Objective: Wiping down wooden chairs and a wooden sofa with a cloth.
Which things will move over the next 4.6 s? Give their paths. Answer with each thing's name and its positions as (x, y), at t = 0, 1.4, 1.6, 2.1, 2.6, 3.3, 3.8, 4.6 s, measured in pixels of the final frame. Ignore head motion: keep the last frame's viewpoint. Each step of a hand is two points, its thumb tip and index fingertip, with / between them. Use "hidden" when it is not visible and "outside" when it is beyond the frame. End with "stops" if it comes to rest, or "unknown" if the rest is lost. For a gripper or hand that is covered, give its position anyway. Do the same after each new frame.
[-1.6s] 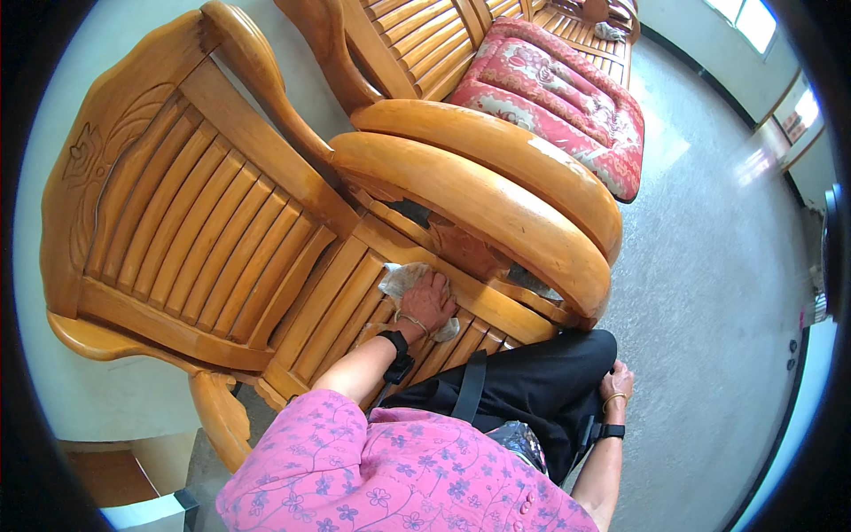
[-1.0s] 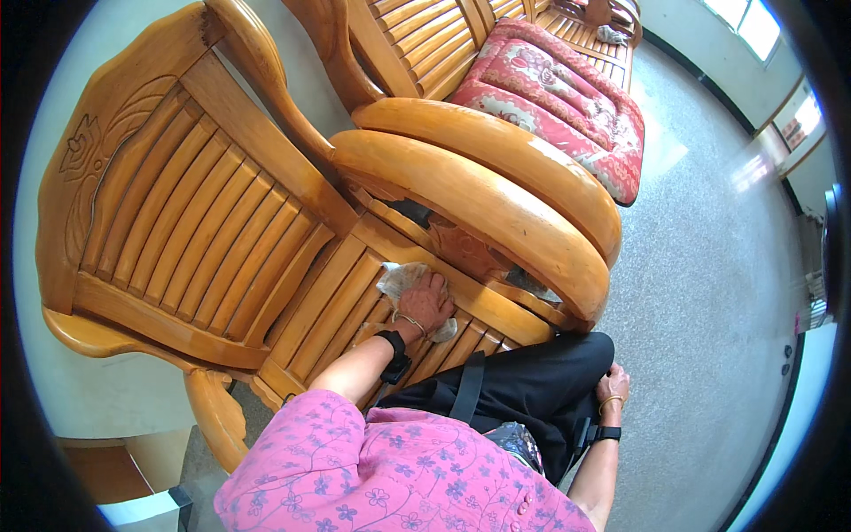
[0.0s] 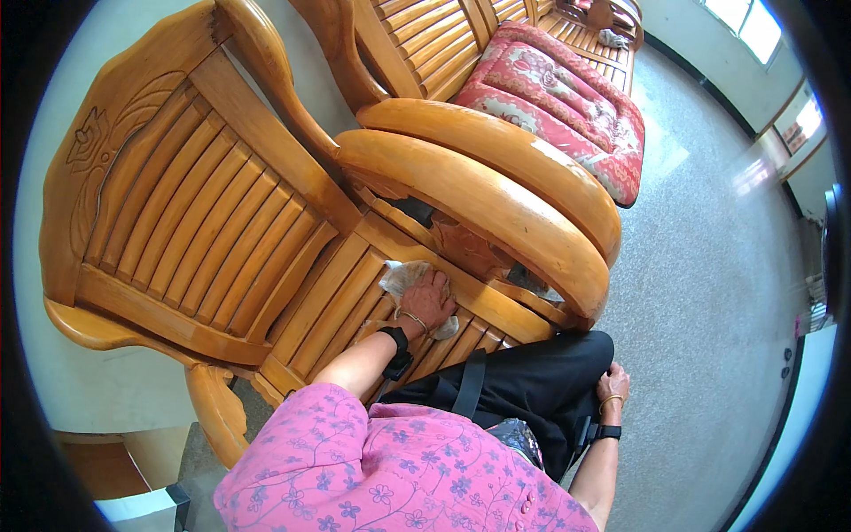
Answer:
orange and white cloth: (415, 290) (414, 290) (414, 290) (414, 291) (414, 290) (412, 292) (396, 237) (415, 150)
left hand: (449, 300)/(442, 279) (450, 297)/(441, 277) (450, 297)/(441, 277) (450, 297)/(440, 279) (450, 298)/(440, 280) (441, 288)/(435, 276) (374, 191)/(387, 180) (416, 139)/(412, 127)

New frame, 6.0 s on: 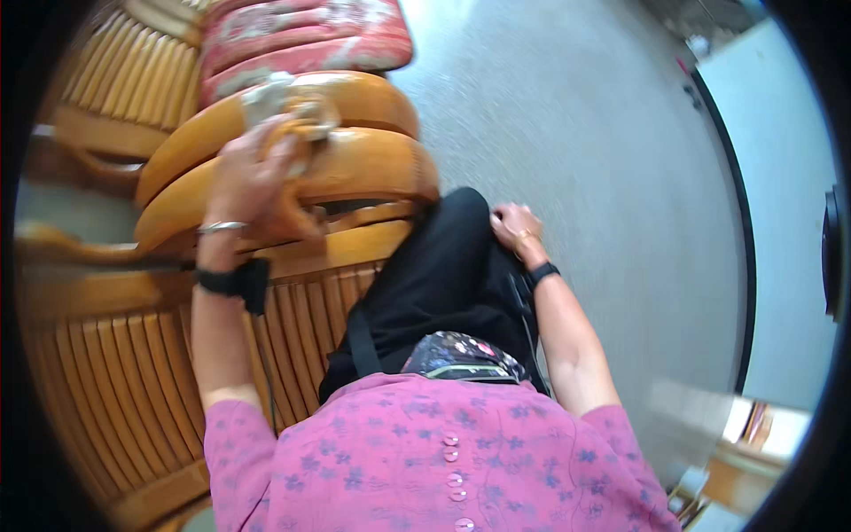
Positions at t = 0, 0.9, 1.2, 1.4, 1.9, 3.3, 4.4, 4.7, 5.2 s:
orange and white cloth: (293, 133) (189, 178) (251, 133) (295, 113) (289, 114) (253, 124) (155, 219) (197, 122) (301, 111)
left hand: (288, 137)/(288, 117) (180, 169)/(175, 158) (263, 140)/(252, 121) (313, 132)/(302, 110) (318, 131)/(306, 111) (290, 145)/(276, 126) (145, 207)/(141, 206) (218, 138)/(213, 124) (317, 150)/(313, 118)
right hand: (494, 219)/(497, 216) (493, 219)/(497, 213) (492, 219)/(497, 213) (492, 219)/(494, 215) (452, 199)/(454, 169) (334, 210)/(321, 128) (341, 203)/(329, 122) (341, 204)/(328, 123) (338, 208)/(334, 134)

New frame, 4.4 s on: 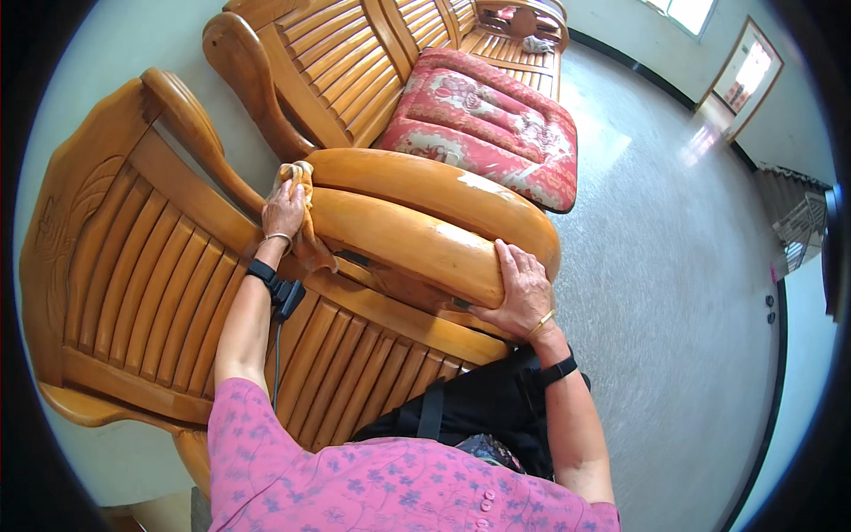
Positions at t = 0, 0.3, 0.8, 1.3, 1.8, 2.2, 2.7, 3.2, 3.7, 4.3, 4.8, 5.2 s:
orange and white cloth: (300, 199) (396, 161) (493, 223) (309, 201) (313, 193) (377, 195) (404, 198) (290, 182) (348, 147) (466, 221) (473, 219) (446, 230)
left hand: (300, 185)/(293, 179) (409, 189)/(406, 172) (490, 261)/(497, 233) (302, 201)/(294, 186) (320, 202)/(310, 188) (395, 234)/(386, 205) (403, 236)/(402, 210) (253, 152)/(279, 142) (371, 162)/(370, 139) (466, 274)/(469, 239) (471, 261)/(480, 238) (466, 281)/(456, 256)
right hand: (477, 306)/(504, 241) (476, 306)/(502, 241) (473, 308)/(500, 251) (474, 306)/(501, 239) (475, 305)/(501, 241) (474, 305)/(501, 239) (475, 307)/(502, 240) (478, 308)/(504, 241) (484, 310)/(511, 244) (514, 301)/(512, 268) (566, 233)/(561, 233) (572, 240)/(563, 249)

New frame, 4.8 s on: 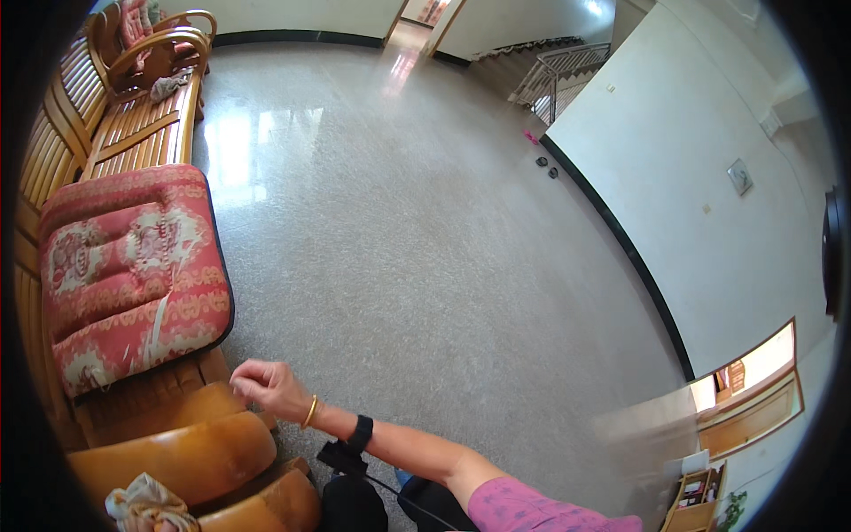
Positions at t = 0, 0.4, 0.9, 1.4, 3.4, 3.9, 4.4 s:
orange and white cloth: (152, 508) (154, 519) (155, 518) outside hidden hidden hidden
red floral folding cushion: (133, 266) (133, 266) (117, 279) (96, 204) hidden (487, 435) (600, 477)
left hand: outside/(174, 524) outside outside/(185, 519) outside unknown
right hand: (235, 386)/(233, 383) (266, 337)/(271, 340) (199, 264)/(201, 271) (148, 26)/(142, 44) unknown

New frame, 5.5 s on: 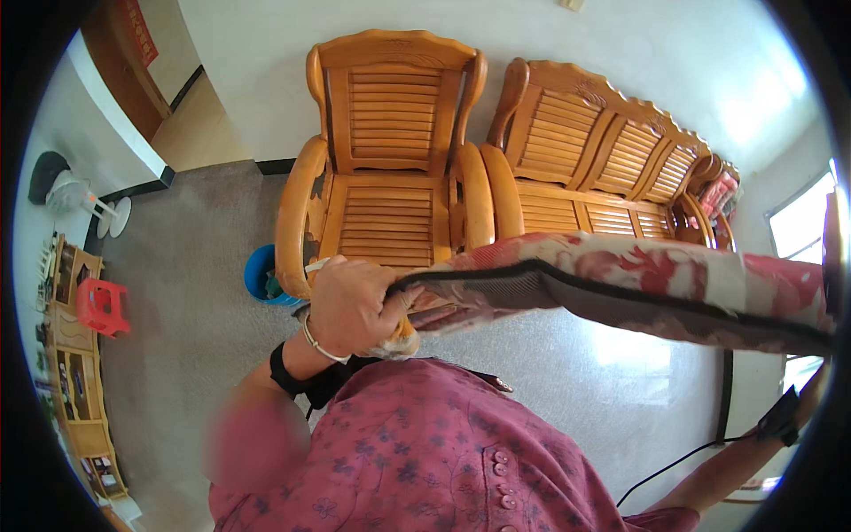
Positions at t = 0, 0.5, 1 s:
orange and white cloth: (396, 339) (326, 257) (300, 320)
red floral folding cushion: (585, 282) (420, 138) (370, 161)
left hand: (414, 296)/(399, 288) (328, 213)/(311, 220) (312, 291)/(302, 296)

